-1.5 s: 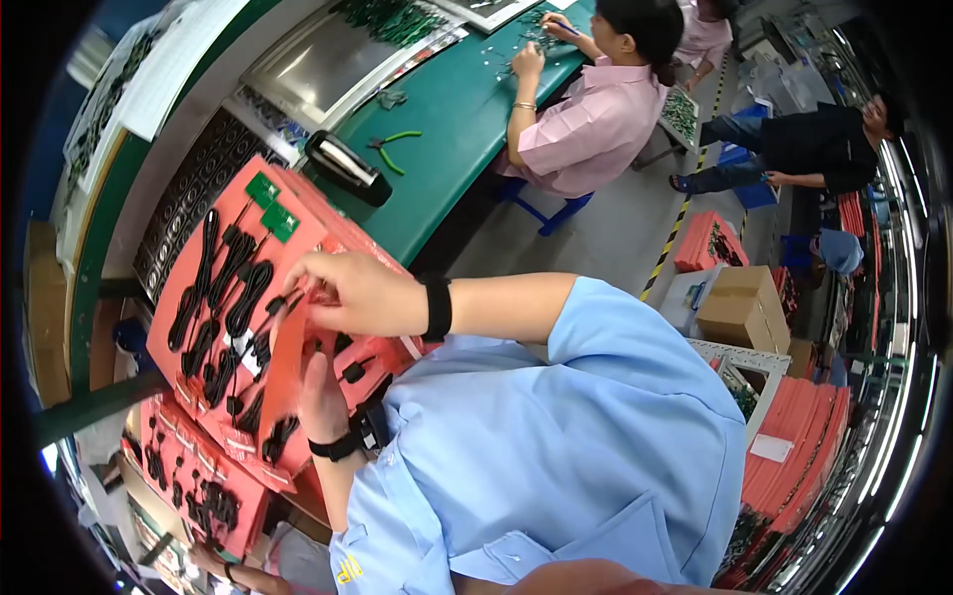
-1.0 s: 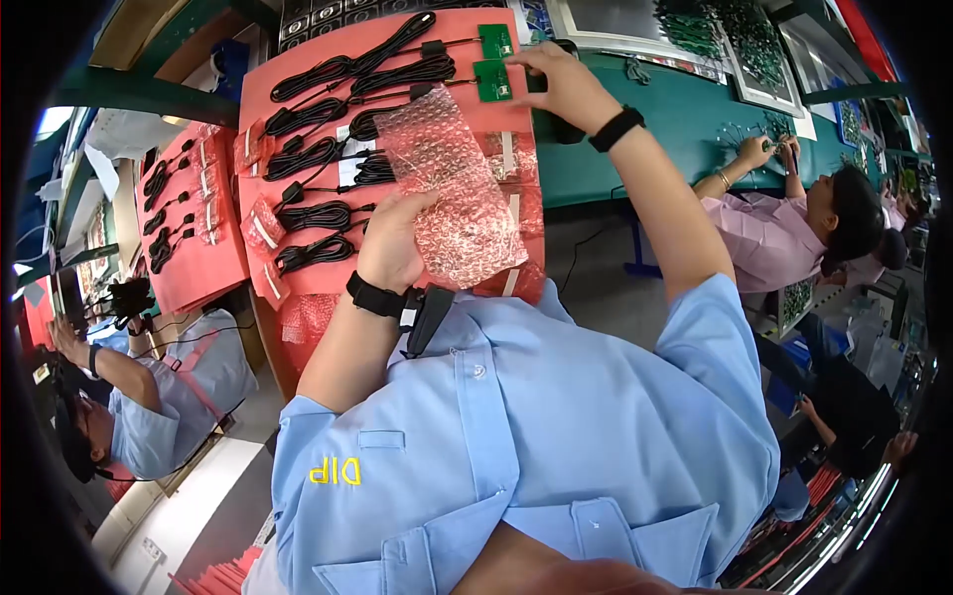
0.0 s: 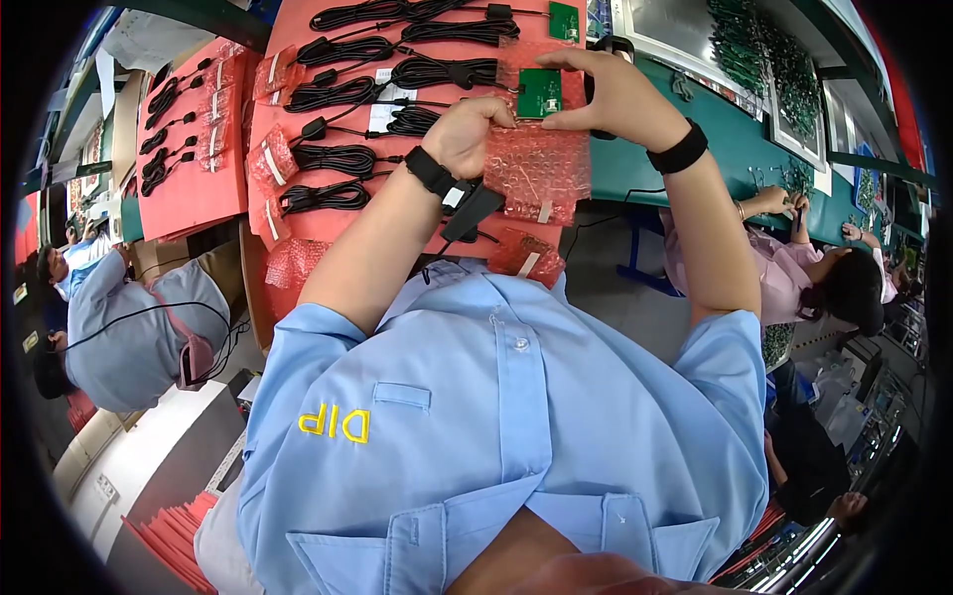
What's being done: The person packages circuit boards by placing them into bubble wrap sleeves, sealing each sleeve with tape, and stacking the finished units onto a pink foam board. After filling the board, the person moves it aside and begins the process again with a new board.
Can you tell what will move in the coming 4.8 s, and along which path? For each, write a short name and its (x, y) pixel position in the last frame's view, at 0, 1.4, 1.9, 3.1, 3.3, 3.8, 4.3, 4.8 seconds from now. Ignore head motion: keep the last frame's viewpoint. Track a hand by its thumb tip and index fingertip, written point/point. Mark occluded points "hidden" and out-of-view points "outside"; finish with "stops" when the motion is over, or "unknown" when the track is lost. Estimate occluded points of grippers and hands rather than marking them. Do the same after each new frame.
pink bubble wrap sleeve: (539, 146) (533, 105) (524, 105) (543, 82) (530, 82) (538, 85) (576, 90) (546, 97)
strip of white tape: hidden hidden hidden (607, 112) (557, 95) (548, 88) (574, 93) hidden
left hand: (511, 109)/(542, 110) (507, 94)/(529, 93) (504, 83)/(525, 87) (520, 91)/(528, 83) (530, 92)/(537, 84) (527, 89)/(541, 88) (565, 95)/(561, 100) (196, 273)/(196, 264)
right hand: (555, 121)/(544, 60) (556, 87)/(538, 77) (574, 115)/(549, 109) (617, 110)/(611, 96) (564, 94)/(583, 64) (558, 109)/(551, 66) (579, 110)/(560, 60) (605, 114)/(612, 68)

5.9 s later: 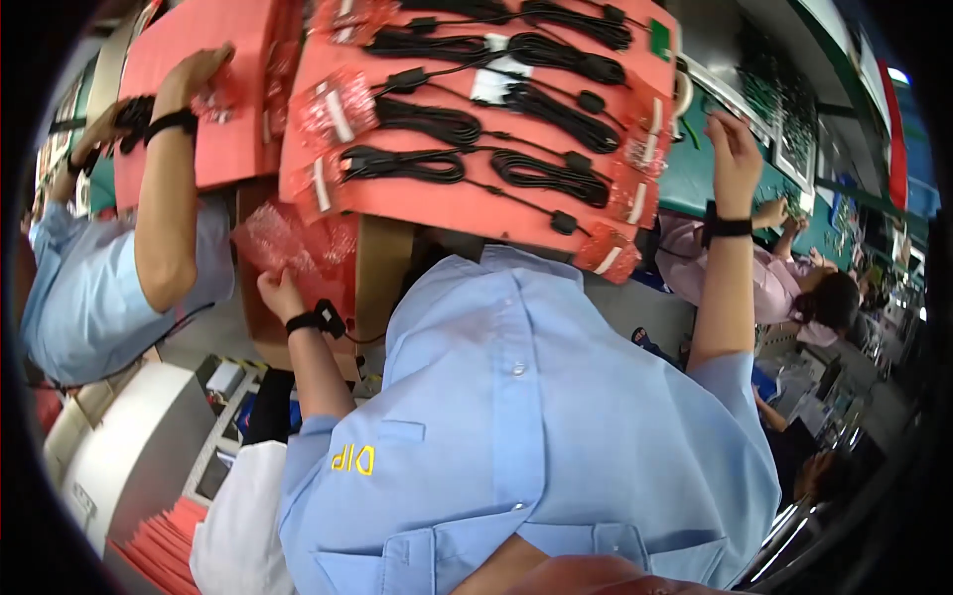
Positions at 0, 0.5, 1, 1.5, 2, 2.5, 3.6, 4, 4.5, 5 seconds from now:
pink bubble wrap sleeve: (277, 242) (330, 212) (652, 139) (688, 164) (683, 86) (670, 97) (667, 39) (664, 40) (634, 38) (626, 34)
green circuit board with black cable: (660, 40) (659, 38) (673, 33) (692, 27) (717, 21) (688, 52) (672, 53) hidden hidden hidden
left hand: (286, 267)/(276, 271) (339, 220)/(323, 189) (660, 130)/(668, 137) (680, 163)/(681, 160) (676, 78)/(657, 83) (654, 67)/(673, 67) (654, 48)/(669, 57) (655, 42)/(659, 49) (607, 29)/(621, 40) (612, 7)/(624, 20)
right hand: (713, 123)/(713, 112) (650, 53)/(660, 18) (685, 25)/(700, 8) (674, 32)/(694, 11) (683, 30)/(692, 3) (675, 69)/(677, 27) (673, 59)/(679, 55) (674, 46)/(688, 27) (656, 35)/(650, 26) (663, 54)/(650, 45)

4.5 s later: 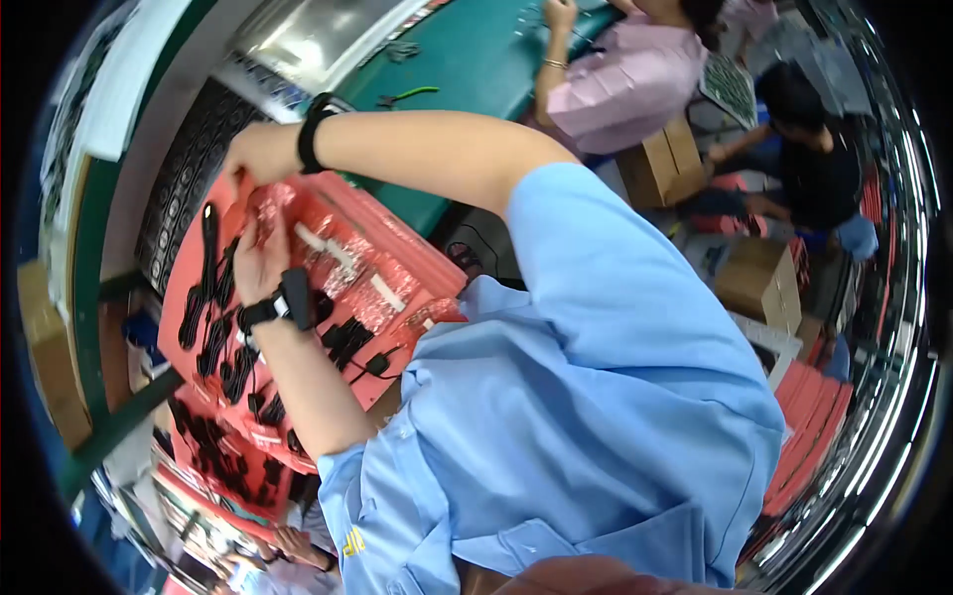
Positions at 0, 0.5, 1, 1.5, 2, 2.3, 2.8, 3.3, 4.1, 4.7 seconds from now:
pink bubble wrap sleeve: (256, 201) (255, 219) (246, 202) (256, 193) (248, 197) (244, 205) (243, 218) (235, 237) (250, 219) (241, 273)
strip of white tape: hidden hidden hidden hidden hidden (378, 150) (238, 242) (220, 288) (246, 257) (225, 278)
left hand: (249, 220)/(263, 201) (226, 221)/(241, 203) (238, 213)/(254, 202) (252, 209)/(256, 200) (254, 213)/(258, 205) (255, 212)/(260, 203) (269, 200)/(266, 192) (262, 201)/(259, 195) (257, 174)/(271, 181) (293, 465)/(293, 474)
right hand: (247, 192)/(239, 193) (258, 204)/(251, 211) (257, 206)/(270, 186) (383, 87)/(386, 89) (373, 132)/(379, 138) (409, 153)/(409, 155) (281, 184)/(268, 165) (272, 194)/(236, 182) (288, 164)/(253, 172) (321, 171)/(317, 171)

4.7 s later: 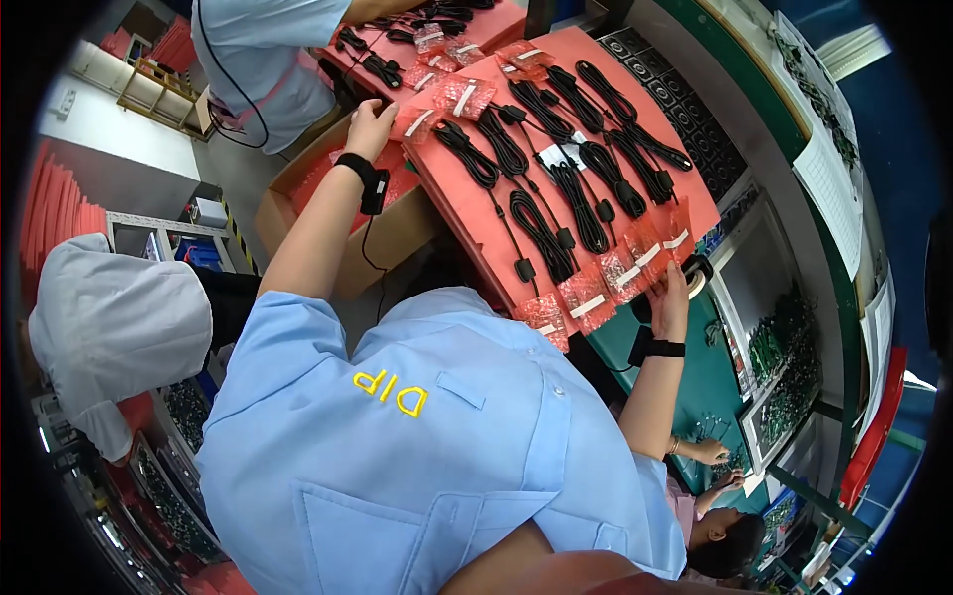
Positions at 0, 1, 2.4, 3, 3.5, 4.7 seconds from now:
pink foam board with cables: (558, 176) (558, 188) (546, 148) (521, 145) (502, 132) hidden
left hand: (397, 102)/(380, 94) (435, 86)/(436, 81) (380, 123)/(375, 112) (355, 94)/(348, 83) (308, 104)/(299, 94) (557, 504)/(555, 493)
right hand: (671, 267)/(665, 257) (682, 256)/(693, 248) (668, 214)/(686, 197) (636, 189)/(658, 173) (633, 195)/(627, 186) unknown

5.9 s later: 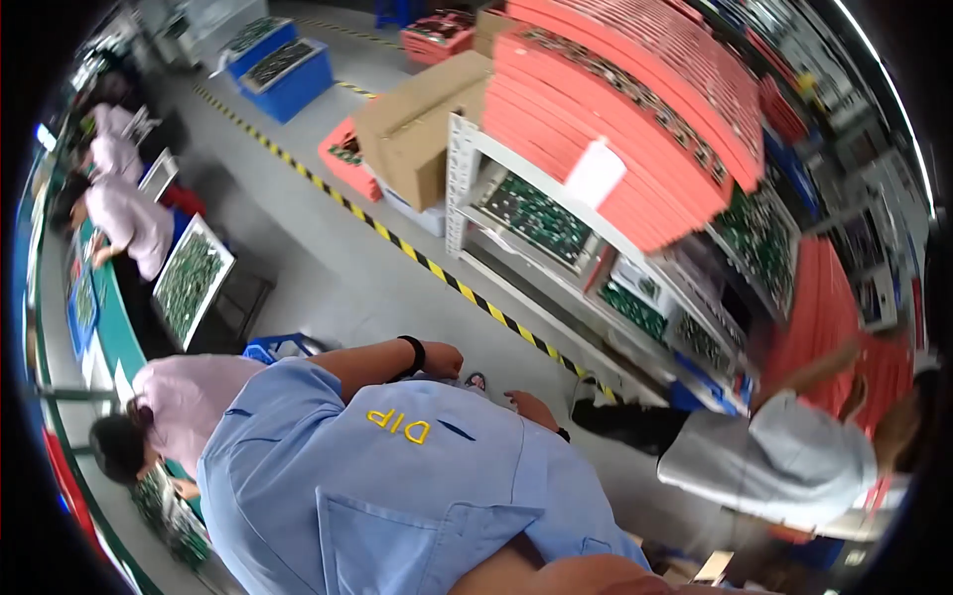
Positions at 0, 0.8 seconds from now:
left hand: (452, 376)/(450, 373) (272, 304)/(274, 306)
right hand: (502, 412)/(505, 395) (299, 234)/(306, 233)

